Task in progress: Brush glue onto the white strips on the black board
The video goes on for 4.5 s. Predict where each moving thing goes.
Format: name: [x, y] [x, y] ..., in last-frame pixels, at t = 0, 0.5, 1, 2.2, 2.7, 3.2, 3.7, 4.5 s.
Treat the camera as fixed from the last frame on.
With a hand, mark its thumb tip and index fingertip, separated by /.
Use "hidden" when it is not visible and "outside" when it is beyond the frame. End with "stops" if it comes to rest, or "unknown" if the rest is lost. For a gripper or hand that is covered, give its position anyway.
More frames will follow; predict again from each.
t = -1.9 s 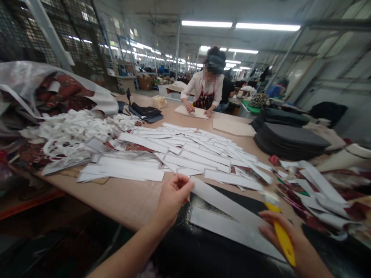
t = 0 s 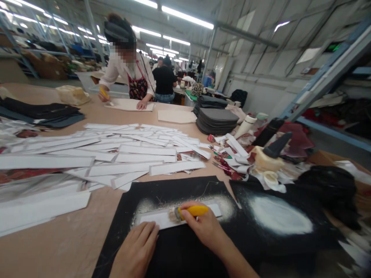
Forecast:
yellow-handled glue brush: [189, 212] [250, 202] [285, 198] [136, 215] [158, 204] [233, 200] [251, 200] [234, 206]
white strip: [173, 219] [173, 219] [173, 219] [173, 219] [173, 219] [173, 219] [173, 219] [181, 218]
right hand: [190, 208]/[186, 208] [244, 200]/[239, 201] [275, 193]/[274, 193] [132, 213]/[135, 214] [155, 207]/[155, 207] [229, 200]/[229, 203] [247, 196]/[244, 196] [231, 206]/[224, 198]

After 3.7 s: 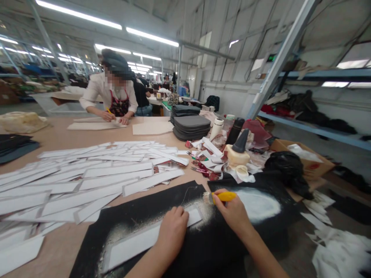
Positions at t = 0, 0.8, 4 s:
yellow-handled glue brush: [220, 198] [208, 207] [195, 205]
white strip: [152, 239] [155, 236] [155, 181]
left hand: [183, 217]/[184, 222] [190, 212]/[193, 215] outside/[110, 267]
right hand: [215, 194]/[214, 195] [205, 207]/[199, 202] [197, 215]/[183, 208]

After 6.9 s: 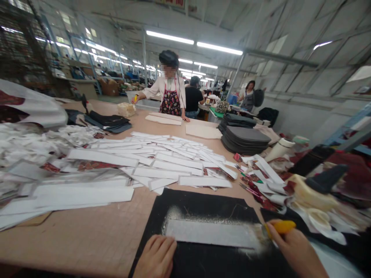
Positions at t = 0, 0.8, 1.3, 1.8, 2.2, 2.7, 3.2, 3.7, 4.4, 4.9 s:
yellow-handled glue brush: [275, 229] [146, 183] [108, 185] [138, 178] [96, 182] [88, 181] [130, 198] [130, 201] [235, 233] [258, 225]
white strip: [84, 195] [84, 195] [84, 195] [84, 195] [84, 195] [84, 195] [85, 194] [4, 193] [196, 224] [212, 235]
left hand: [171, 255]/[181, 247] [126, 203]/[130, 202] [130, 202]/[135, 197] [128, 203]/[133, 202] [133, 201]/[136, 198] [134, 200]/[137, 199] [121, 197]/[123, 198] unknown
right hand: [268, 227]/[264, 227] [139, 187]/[139, 184] [105, 185]/[105, 188] [131, 179]/[134, 183] [90, 183]/[96, 185] [85, 183]/[90, 186] [132, 198]/[126, 199] [132, 202]/[126, 203] [222, 237]/[221, 222] [246, 229]/[245, 215]

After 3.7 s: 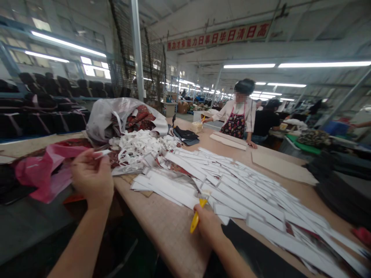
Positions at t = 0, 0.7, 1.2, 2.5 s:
yellow-handled glue brush: [198, 213] outside outside outside
white strip: [148, 171] outside outside outside
left hand: [108, 155]/[94, 151] [265, 232]/[251, 227] outside [237, 274]/[229, 275]
right hand: [200, 215]/[194, 212] outside outside outside

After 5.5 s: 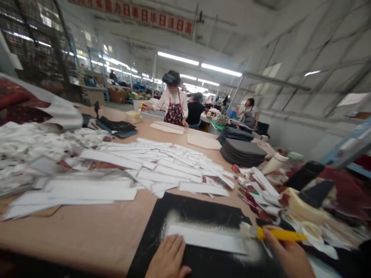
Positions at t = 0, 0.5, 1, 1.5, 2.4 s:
yellow-handled glue brush: [272, 233] [209, 221] [275, 248] [171, 221] [285, 246]
right hand: [267, 232]/[266, 235] [208, 217]/[208, 222] [260, 239]/[261, 244] [169, 223]/[169, 224] [281, 239]/[277, 243]

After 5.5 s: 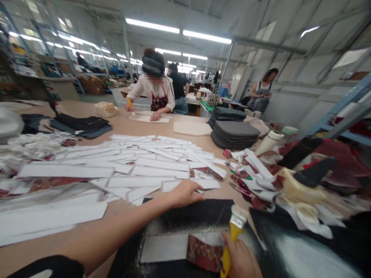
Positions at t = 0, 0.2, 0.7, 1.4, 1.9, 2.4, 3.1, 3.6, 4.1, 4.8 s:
yellow-handled glue brush: hidden [234, 244] [231, 245] [153, 237] [241, 245] [176, 223] [111, 208] [107, 213] [103, 218] [168, 231]
grey-backed red patterned strip: hidden [174, 247] [181, 258] [185, 264] stops
white strip: [52, 219] [52, 219] [52, 219] [52, 219] [52, 219] [52, 219] [53, 219] [53, 218] outside [134, 227]
left hand: [202, 196]/[202, 189] outside/[221, 247] [133, 261]/[134, 238] outside/[158, 273] outside/[160, 274] [106, 227]/[107, 222] [99, 219]/[99, 218] [91, 219]/[95, 220] unknown

